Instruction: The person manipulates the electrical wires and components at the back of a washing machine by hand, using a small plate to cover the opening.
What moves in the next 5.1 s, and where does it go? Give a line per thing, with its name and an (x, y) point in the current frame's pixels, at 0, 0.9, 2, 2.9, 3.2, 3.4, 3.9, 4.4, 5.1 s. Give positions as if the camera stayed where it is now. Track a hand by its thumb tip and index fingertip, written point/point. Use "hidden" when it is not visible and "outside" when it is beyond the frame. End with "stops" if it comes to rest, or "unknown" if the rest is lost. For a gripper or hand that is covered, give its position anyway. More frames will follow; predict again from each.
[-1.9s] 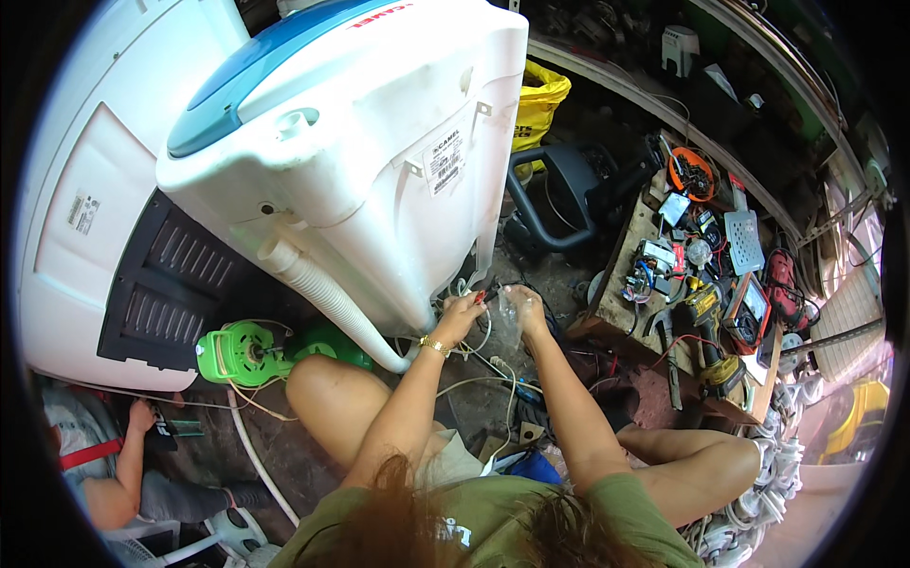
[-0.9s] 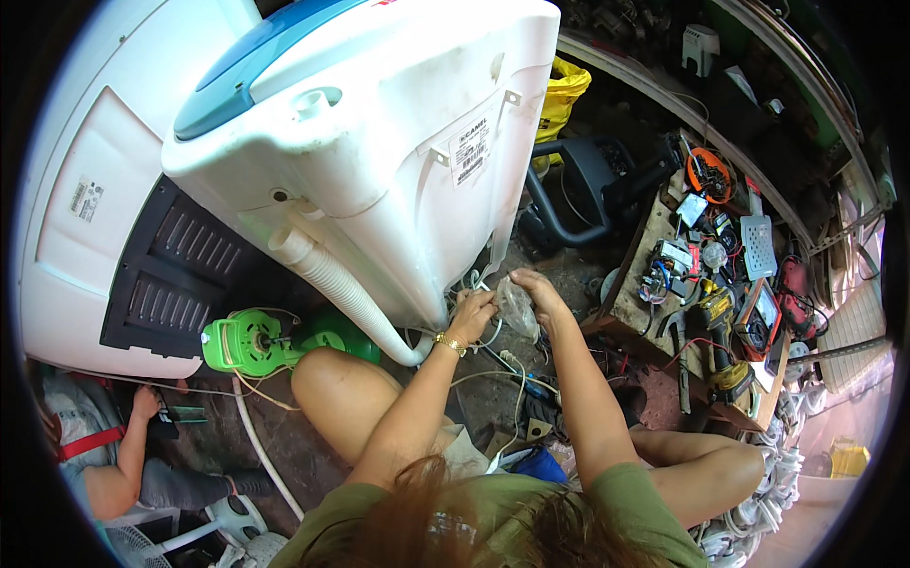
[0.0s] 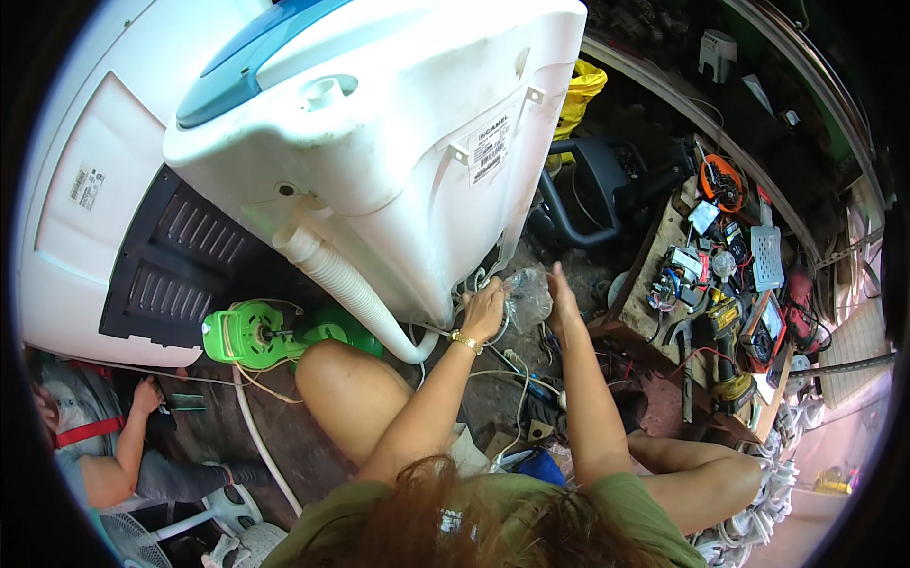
clear plastic bag: (526, 298) (525, 268) (516, 281) (517, 272) (519, 273) (520, 283) (521, 272) (519, 290) (500, 324)
bundle of coloured electrical wires: (476, 284) (481, 284) (474, 284) (482, 278) (482, 278) (478, 284) (492, 274) (479, 281) (480, 298)
left hand: (498, 290)/(500, 286) (499, 297)/(495, 266) (495, 282)/(493, 277) (507, 291)/(501, 278) (509, 288)/(508, 272) (508, 287)/(508, 273) (506, 292)/(505, 276) (499, 293)/(500, 271) (509, 316)/(486, 308)
right hand: (551, 266)/(525, 275) (506, 295)/(512, 291) (519, 294)/(532, 277) (524, 290)/(531, 269) (524, 288)/(533, 262) (512, 303)/(521, 274) (522, 282)/(522, 276) (515, 308)/(536, 264) (517, 314)/(523, 308)

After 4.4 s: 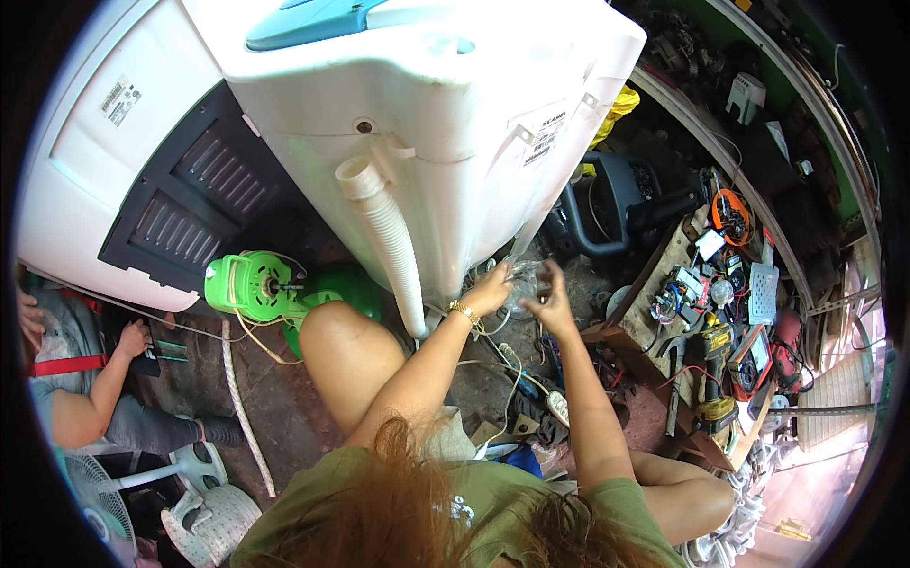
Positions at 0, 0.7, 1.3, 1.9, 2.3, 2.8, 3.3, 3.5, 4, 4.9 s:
clear plastic bag: (526, 285) (503, 315) (509, 326) (511, 315) (512, 313) (514, 326) (512, 326) (512, 319) (507, 325) (487, 303)
bundle of coloured electrical wires: (488, 271) (488, 286) (491, 287) (489, 287) (485, 290) (484, 292) (489, 298) (488, 294) (489, 295) (490, 279)
left hand: (506, 285)/(510, 265) (515, 308)/(492, 297) (513, 309)/(516, 306) (520, 313)/(526, 309) (508, 310)/(523, 307) (502, 307)/(512, 312) (513, 319)/(519, 325) (508, 322)/(512, 322) (502, 316)/(505, 317) (497, 310)/(494, 302)
right hand: (520, 302)/(546, 263) (520, 308)/(527, 304) (520, 310)/(528, 311) (518, 312)/(523, 315) (520, 320)/(532, 313) (535, 316)/(547, 313) (518, 330)/(520, 322) (514, 325)/(518, 319) (511, 331)/(520, 327) (688, 260)/(687, 253)

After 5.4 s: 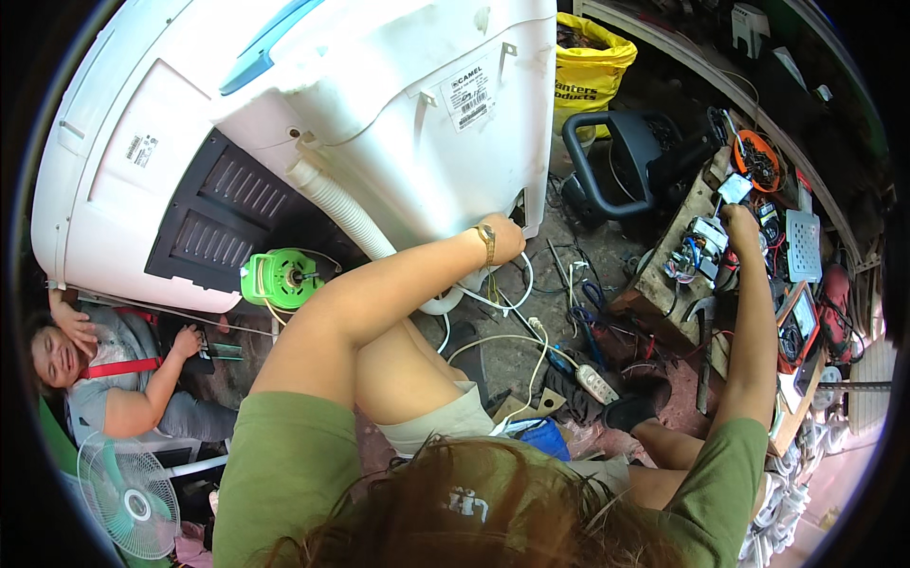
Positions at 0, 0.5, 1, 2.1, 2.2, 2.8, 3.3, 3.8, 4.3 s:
white power cord: (528, 281) (528, 281) (528, 281) (528, 281) (528, 281) (524, 264) (521, 259) (526, 262) (484, 299)
right hand: (724, 221)/(724, 215) (726, 224)/(725, 218) (771, 225)/(767, 206) (477, 257)/(486, 258) (488, 270)/(496, 265) (534, 254)/(534, 257) (502, 262)/(488, 260) (501, 273)/(498, 275) (498, 261)/(513, 240)

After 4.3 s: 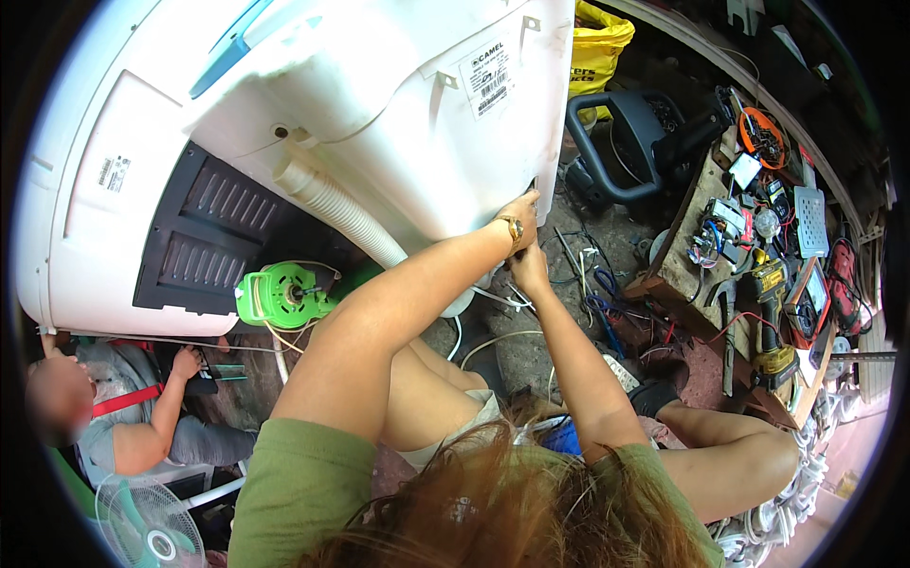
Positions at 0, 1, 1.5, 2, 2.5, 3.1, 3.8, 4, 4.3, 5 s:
white power cord: (498, 297) (535, 251) (537, 251) (542, 260) (545, 267) stops
left hand: (517, 241)/(513, 233) (515, 242)/(510, 235) (513, 253)/(513, 239) (520, 241)/(512, 234) (523, 243)/(521, 232) (522, 237)/(519, 230) (522, 235)/(514, 231) (521, 232)/(516, 226) (520, 230)/(514, 225) (539, 225)/(533, 225)
right hand: (508, 255)/(521, 232) (523, 259)/(521, 254) (538, 257)/(542, 255) (506, 266)/(509, 265) (489, 257)/(504, 256) (495, 266)/(491, 262) (481, 249)/(478, 257) (480, 252)/(483, 260) (477, 236)/(476, 242) (482, 251)/(481, 249)

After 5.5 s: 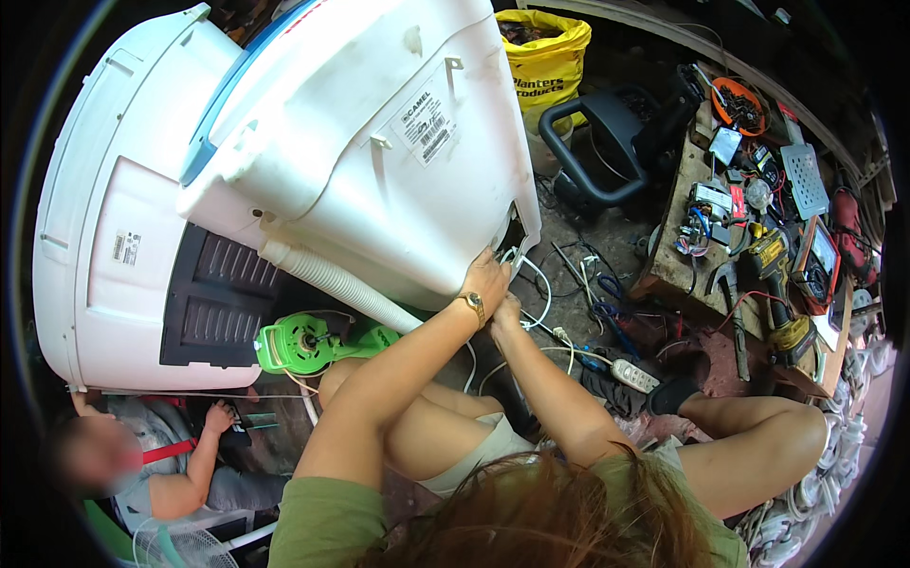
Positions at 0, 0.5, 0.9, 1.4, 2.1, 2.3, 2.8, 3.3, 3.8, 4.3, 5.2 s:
white power cord: (546, 287) (505, 263) (533, 270) (534, 272) (540, 279) (542, 281) (541, 283) (541, 282) (543, 286) (523, 262) (513, 257)
left hand: (501, 277)/(495, 274) (497, 304)/(491, 300) (496, 311)/(493, 301) (498, 304)/(496, 296) (493, 287)/(489, 289) (494, 288)/(489, 289) (499, 276)/(491, 271) (494, 281)/(487, 277) (497, 277)/(491, 276) (498, 277)/(491, 275) (506, 279)/(503, 257)
right hand: (489, 283)/(485, 282) (514, 272)/(508, 269) (495, 288)/(493, 285) (496, 279)/(494, 279) (501, 270)/(498, 266) (505, 271)/(504, 270) (507, 273)/(506, 272) (514, 272)/(513, 272) (494, 307)/(501, 295) (511, 282)/(514, 279) (502, 283)/(499, 270)

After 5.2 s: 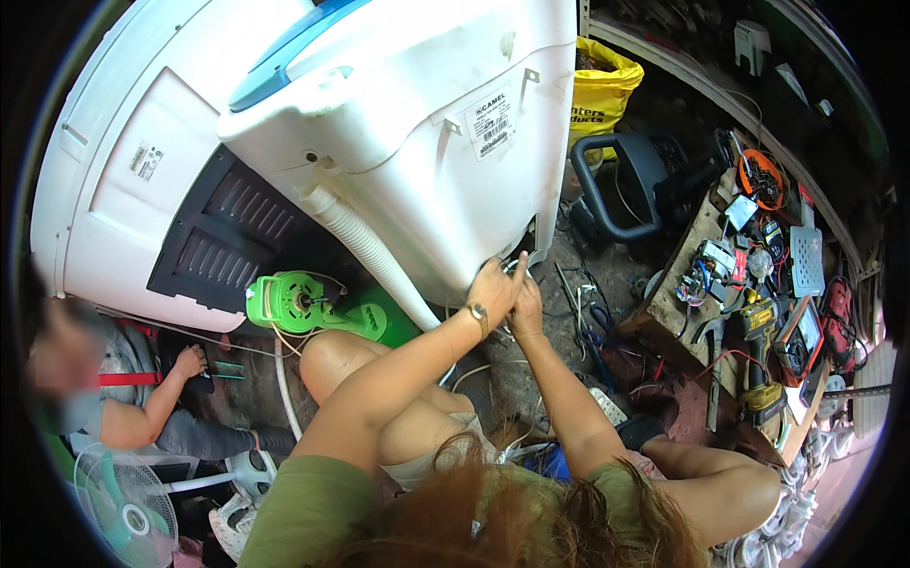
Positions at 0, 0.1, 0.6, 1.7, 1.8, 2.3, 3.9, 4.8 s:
bundle of coloured electrical wires: (510, 266) (508, 267) (503, 275) (501, 273) (503, 275) (496, 276) (506, 273) (507, 274)
white power cord: (520, 267) (533, 282) (528, 327) stops
left hand: (508, 287)/(510, 265) (507, 293)/(513, 271) (503, 289)/(510, 293) (502, 290)/(514, 289) (504, 292)/(512, 292) (501, 297)/(517, 292) (505, 313)/(499, 295) (544, 341)/(542, 328)
right hand: (503, 290)/(504, 276) (502, 286)/(503, 277) (505, 277)/(509, 281) (506, 281)/(512, 279) (515, 284)/(520, 283) (498, 296)/(497, 290) (494, 295)/(495, 277) (807, 272)/(816, 258)

